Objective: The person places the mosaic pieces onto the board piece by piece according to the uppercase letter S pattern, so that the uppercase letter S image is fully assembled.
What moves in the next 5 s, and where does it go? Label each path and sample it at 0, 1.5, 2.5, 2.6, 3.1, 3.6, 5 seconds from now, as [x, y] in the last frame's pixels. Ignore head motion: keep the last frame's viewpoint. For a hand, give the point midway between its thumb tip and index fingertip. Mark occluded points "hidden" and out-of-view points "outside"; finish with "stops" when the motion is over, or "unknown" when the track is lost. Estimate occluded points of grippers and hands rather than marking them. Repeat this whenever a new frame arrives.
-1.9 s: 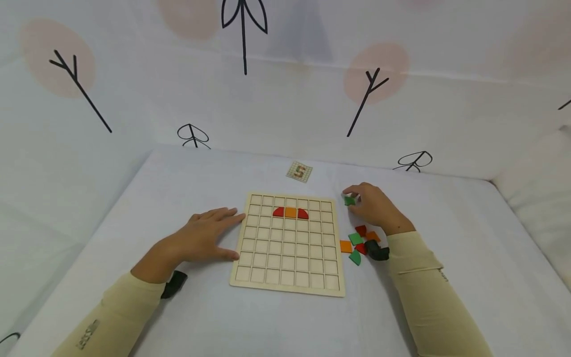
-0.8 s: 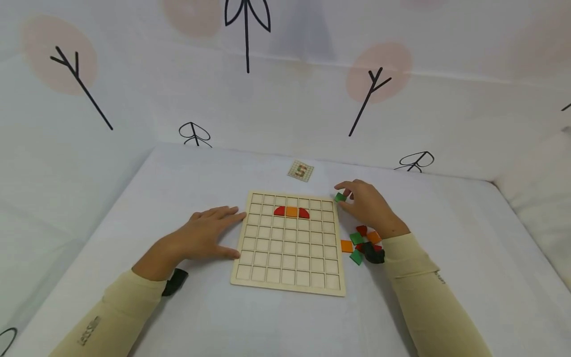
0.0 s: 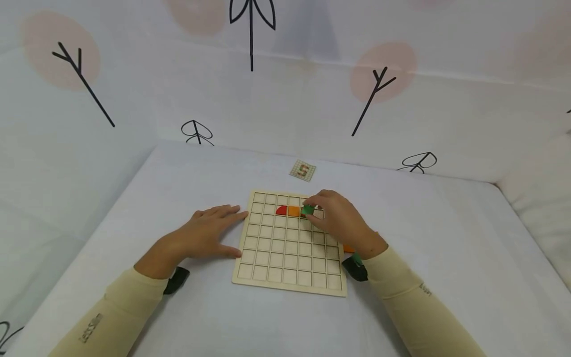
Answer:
green square mosaic tile: [307, 210] [280, 222] stops
right hand: [314, 213] [284, 225] [286, 225] [285, 225] [285, 224] [287, 224] [368, 258]

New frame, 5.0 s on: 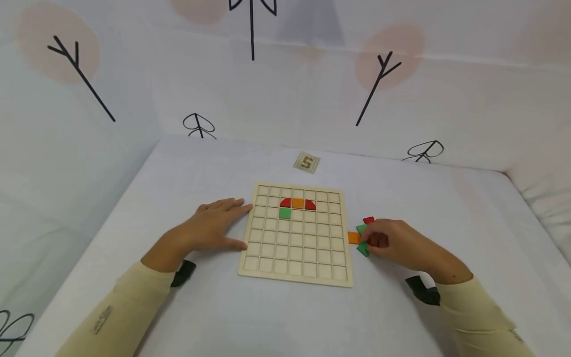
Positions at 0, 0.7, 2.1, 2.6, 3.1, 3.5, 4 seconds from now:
green quarter-circle mosaic tile: [363, 249] [363, 249] [366, 249] [367, 249] [367, 250] [366, 254] [354, 236]
right hand: [375, 250] [375, 253] [373, 254] [373, 255] [375, 256] [376, 257] [364, 242]

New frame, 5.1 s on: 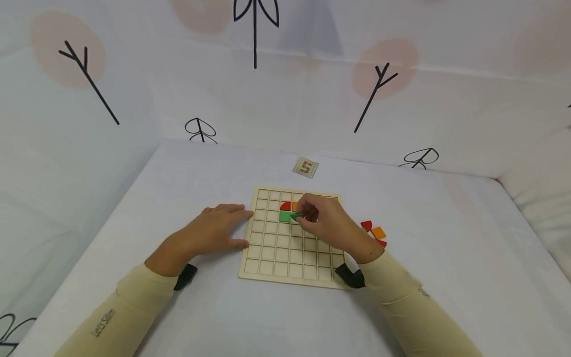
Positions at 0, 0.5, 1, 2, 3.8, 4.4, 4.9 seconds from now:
green quarter-circle mosaic tile: [296, 215] [293, 220] [291, 224] [286, 225] stops
right hand: [305, 220] [302, 225] [301, 227] [298, 226] [291, 230] [292, 229] [300, 220]

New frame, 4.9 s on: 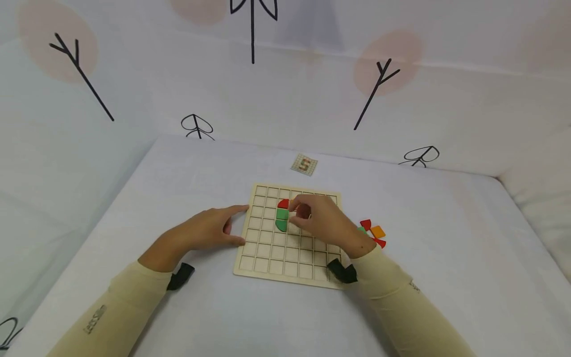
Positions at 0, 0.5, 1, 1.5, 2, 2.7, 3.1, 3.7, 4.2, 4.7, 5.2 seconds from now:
orange square mosaic tile: hidden [351, 242] [351, 242] [352, 239] [352, 239] [351, 239] [351, 239] [351, 238] [332, 229] [313, 216] [298, 219]
right hand: [299, 220] [339, 216] [352, 236] [355, 244] [355, 244] [355, 243] [355, 243] [355, 242] [336, 233] [314, 221] [301, 224]

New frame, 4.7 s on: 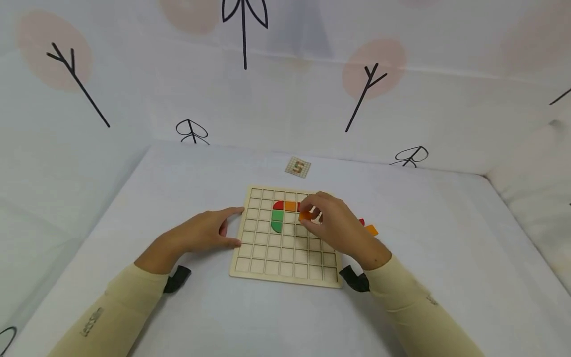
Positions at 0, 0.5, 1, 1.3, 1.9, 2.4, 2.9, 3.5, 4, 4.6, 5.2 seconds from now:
orange square mosaic tile: [306, 215] [292, 219] [292, 226] stops
right hand: [308, 220] [295, 224] [296, 229] [296, 230] [299, 232] [296, 232] [296, 231] [297, 231] [298, 231] [297, 231] [333, 212]

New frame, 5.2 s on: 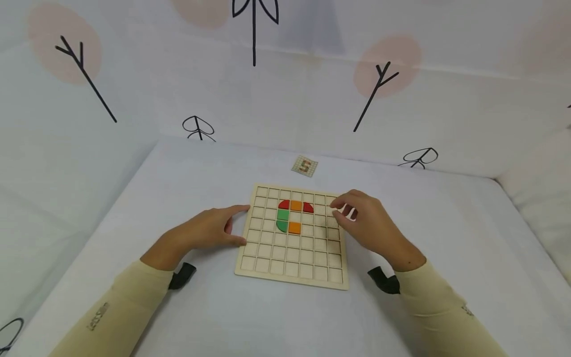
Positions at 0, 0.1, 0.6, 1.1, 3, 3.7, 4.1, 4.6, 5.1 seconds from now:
right hand: [341, 213] [350, 212] [372, 213] [375, 222] [374, 228] stops

